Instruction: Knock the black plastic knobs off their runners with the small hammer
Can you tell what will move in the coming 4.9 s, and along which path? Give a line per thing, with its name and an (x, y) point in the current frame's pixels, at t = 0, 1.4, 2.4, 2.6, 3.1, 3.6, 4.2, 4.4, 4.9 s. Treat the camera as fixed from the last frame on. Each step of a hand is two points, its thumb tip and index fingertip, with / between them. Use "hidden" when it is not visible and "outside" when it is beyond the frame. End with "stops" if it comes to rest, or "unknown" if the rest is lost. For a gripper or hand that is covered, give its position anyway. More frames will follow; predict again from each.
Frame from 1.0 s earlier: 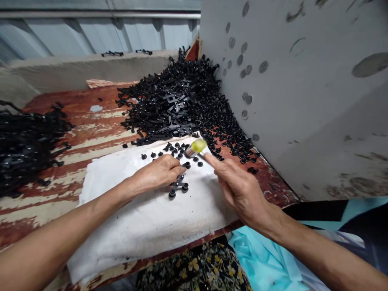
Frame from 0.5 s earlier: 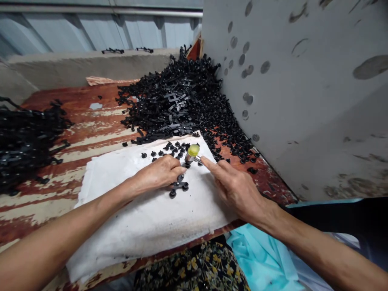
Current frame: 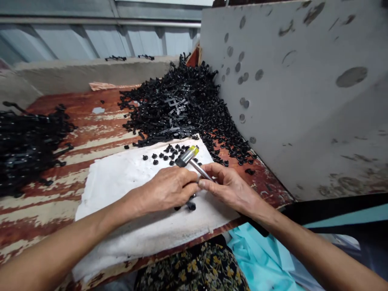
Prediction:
small hammer with yellow tip and black grip: (202, 172) (229, 184) (227, 184) (223, 165) (221, 156) (230, 160) (230, 171) stops
black plastic runner with knobs: (188, 200) (192, 175) stops
left hand: (198, 185)/(186, 194) (198, 170)/(191, 180) (197, 170)/(190, 181) (197, 170)/(189, 179) (196, 171)/(187, 178) (198, 169)/(187, 178) stops
right hand: (199, 181)/(198, 177) (219, 177)/(219, 184) (221, 174)/(215, 180) (229, 172)/(216, 153) (235, 170)/(217, 149) (236, 165)/(223, 146) (231, 173)/(223, 160) stops

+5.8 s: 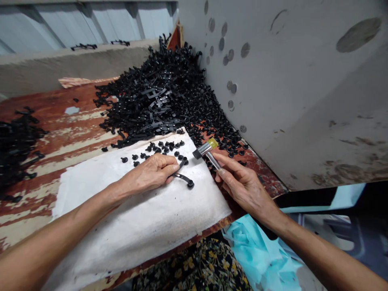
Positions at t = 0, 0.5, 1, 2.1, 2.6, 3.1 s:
small hammer with yellow tip and black grip: (217, 167) (213, 164) (202, 152) (215, 150) (196, 157) (234, 190)
black plastic runner with knobs: (176, 173) (175, 173) (175, 173) (175, 175) (175, 175) (116, 229)
left hand: (182, 168)/(169, 180) (179, 169)/(168, 177) (178, 169)/(167, 175) (179, 171)/(168, 178) (182, 170)/(168, 180) (111, 224)/(129, 222)
right hand: (218, 169)/(209, 154) (217, 170)/(204, 153) (219, 165)/(199, 146) (220, 166)/(200, 146) (216, 171)/(198, 155) (215, 171)/(217, 165)

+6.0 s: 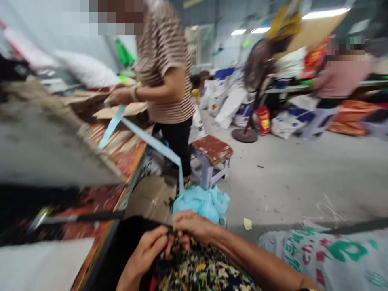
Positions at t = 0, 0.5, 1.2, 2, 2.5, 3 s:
black plastic runner with knobs: (170, 230) (158, 227) (151, 226) (137, 233) (139, 226) (137, 223)
left hand: (174, 232)/(172, 240) (156, 230)/(165, 235) (146, 229)/(153, 228) (132, 237)/(139, 236) (136, 234)/(139, 226) (128, 233)/(134, 228)
right hand: (165, 223)/(166, 231) (172, 209)/(170, 201) (156, 224)/(149, 223) (143, 228)/(141, 229) (133, 227)/(139, 223) (146, 210)/(150, 211)

